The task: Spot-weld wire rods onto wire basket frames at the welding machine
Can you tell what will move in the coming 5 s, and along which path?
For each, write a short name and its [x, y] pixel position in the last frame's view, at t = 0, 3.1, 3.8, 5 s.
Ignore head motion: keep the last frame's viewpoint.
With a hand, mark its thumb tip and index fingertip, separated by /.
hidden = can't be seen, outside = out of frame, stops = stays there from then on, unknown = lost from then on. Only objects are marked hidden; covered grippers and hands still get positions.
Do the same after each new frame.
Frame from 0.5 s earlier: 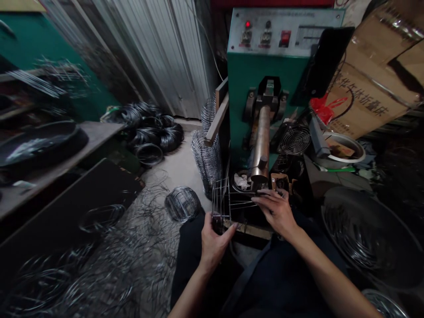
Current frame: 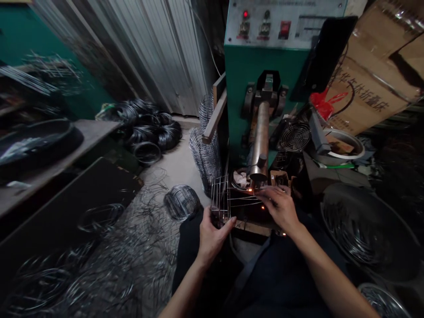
wire basket frame: [229, 200] [234, 220] [237, 212] [229, 199]
left hand: [233, 217]/[220, 213] [218, 223]/[221, 216] [224, 212]/[227, 209] [218, 194]/[219, 195]
right hand: [259, 197]/[257, 196] [296, 228]/[290, 216] [266, 217]/[257, 212] [257, 197]/[250, 196]

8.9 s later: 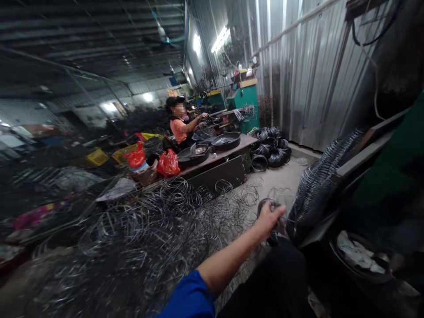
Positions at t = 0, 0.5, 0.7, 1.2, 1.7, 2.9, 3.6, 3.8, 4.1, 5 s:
wire basket frame: [281, 208] [324, 275] [329, 272] [345, 270] [364, 275] [374, 267] [375, 266] [378, 265] [379, 264] [380, 270]
left hand: [283, 206]/[280, 206] [320, 277]/[317, 275] [332, 279]/[327, 262] [339, 276]/[327, 250] [359, 287]/[341, 253] [381, 274]/[354, 244] [382, 272]/[356, 244] [384, 270]/[362, 245] [385, 269]/[364, 244] [380, 273]/[358, 245]

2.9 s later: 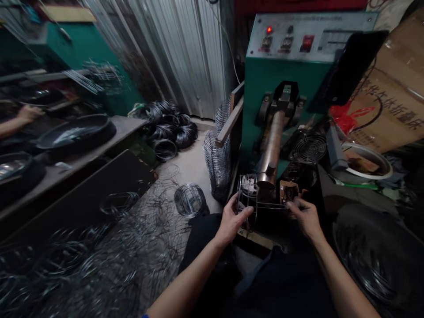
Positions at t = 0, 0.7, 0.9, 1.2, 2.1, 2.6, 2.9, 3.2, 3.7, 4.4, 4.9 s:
wire basket frame: [252, 201] [253, 199] [254, 197] [254, 197] [255, 200] [256, 199] [257, 199] [254, 197] [251, 211] [250, 215] [251, 208]
U-shaped wire rod: hidden hidden hidden hidden hidden hidden hidden [411, 256] [291, 218] [277, 218] [276, 213]
right hand: [287, 202]/[299, 213] [287, 200]/[300, 211] [288, 199]/[300, 210] [288, 198]/[301, 209] [290, 198]/[295, 209] [355, 261]/[360, 258] [360, 263]/[359, 258] [423, 253]/[413, 252] [330, 217]/[330, 229] [302, 215]/[306, 227] [298, 208]/[298, 215]

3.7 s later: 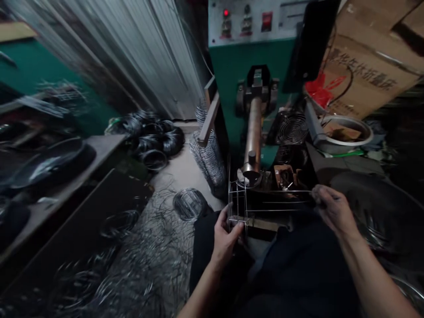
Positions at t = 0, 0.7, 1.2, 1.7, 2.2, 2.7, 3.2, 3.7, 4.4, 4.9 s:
wire basket frame: [246, 201] [247, 205] [247, 198] [249, 195] [250, 209] [247, 244] [247, 239] [246, 201] [247, 196] [249, 195]
U-shaped wire rod: [285, 199] [273, 202] [272, 197] [273, 194] [276, 206] [275, 253] [269, 225] [263, 199] [265, 192] [266, 191]
left hand: [244, 221]/[232, 204] [246, 219]/[236, 203] [246, 211]/[235, 196] [248, 208]/[236, 193] [247, 227]/[238, 209] [233, 250]/[230, 225] [239, 248]/[232, 228] [242, 216]/[231, 197] [246, 210]/[232, 192] [246, 208]/[235, 189]
right hand: [318, 190]/[321, 200] [294, 193]/[300, 203] [290, 188]/[292, 194] [292, 186]/[297, 196] [299, 198]/[303, 208] [281, 224]/[278, 217] [285, 211]/[290, 218] [276, 190]/[288, 197] [276, 183]/[289, 189] [276, 180]/[287, 186]

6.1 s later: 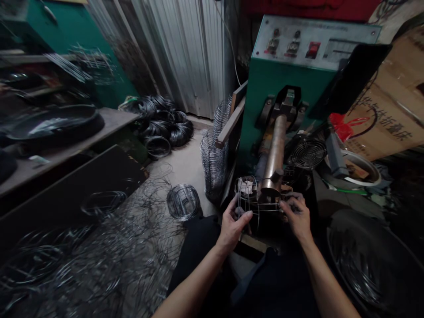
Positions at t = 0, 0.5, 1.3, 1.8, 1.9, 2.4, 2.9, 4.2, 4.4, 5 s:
wire basket frame: [253, 203] [255, 204] [279, 264] [269, 287] [266, 289] [256, 282] [258, 284] [260, 288] [260, 290] [270, 289]
left hand: [252, 211]/[239, 193] [253, 214]/[241, 195] [193, 231]/[191, 240] [255, 231]/[260, 228] [251, 229]/[256, 227] [248, 217]/[252, 215] [246, 210]/[250, 208] [243, 207]/[248, 209] [243, 207]/[247, 211] [243, 205]/[245, 212]
right hand: [280, 201]/[286, 211] [288, 206]/[290, 207] [301, 240]/[306, 255] [286, 233]/[279, 226] [279, 230]/[272, 226] [272, 222]/[267, 215] [271, 214]/[265, 207] [270, 209]/[263, 205] [270, 209]/[264, 210] [269, 207]/[274, 219]

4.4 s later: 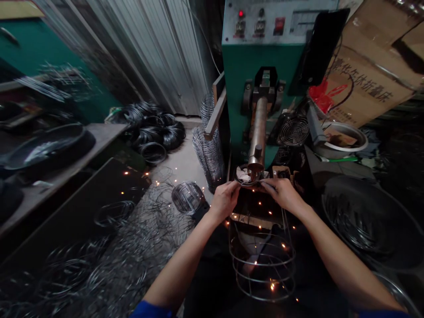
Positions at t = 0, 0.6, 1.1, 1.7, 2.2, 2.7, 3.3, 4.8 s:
wire basket frame: [261, 249] [268, 246] [268, 246] [262, 253] [259, 223] [265, 215] [246, 206] [228, 188]
left hand: [238, 187]/[242, 190] [238, 185]/[240, 191] [238, 185]/[241, 189] [240, 189]/[240, 188] [249, 234]/[245, 222] [259, 231]/[246, 224] [247, 227]/[236, 221] [232, 204]/[221, 203]
right hand: [262, 184]/[257, 187] [261, 183]/[267, 192] [266, 188]/[269, 195] [278, 193]/[274, 199] [327, 226]/[321, 215] [370, 301]/[372, 304] [286, 213]/[280, 209] [259, 186]/[256, 185]

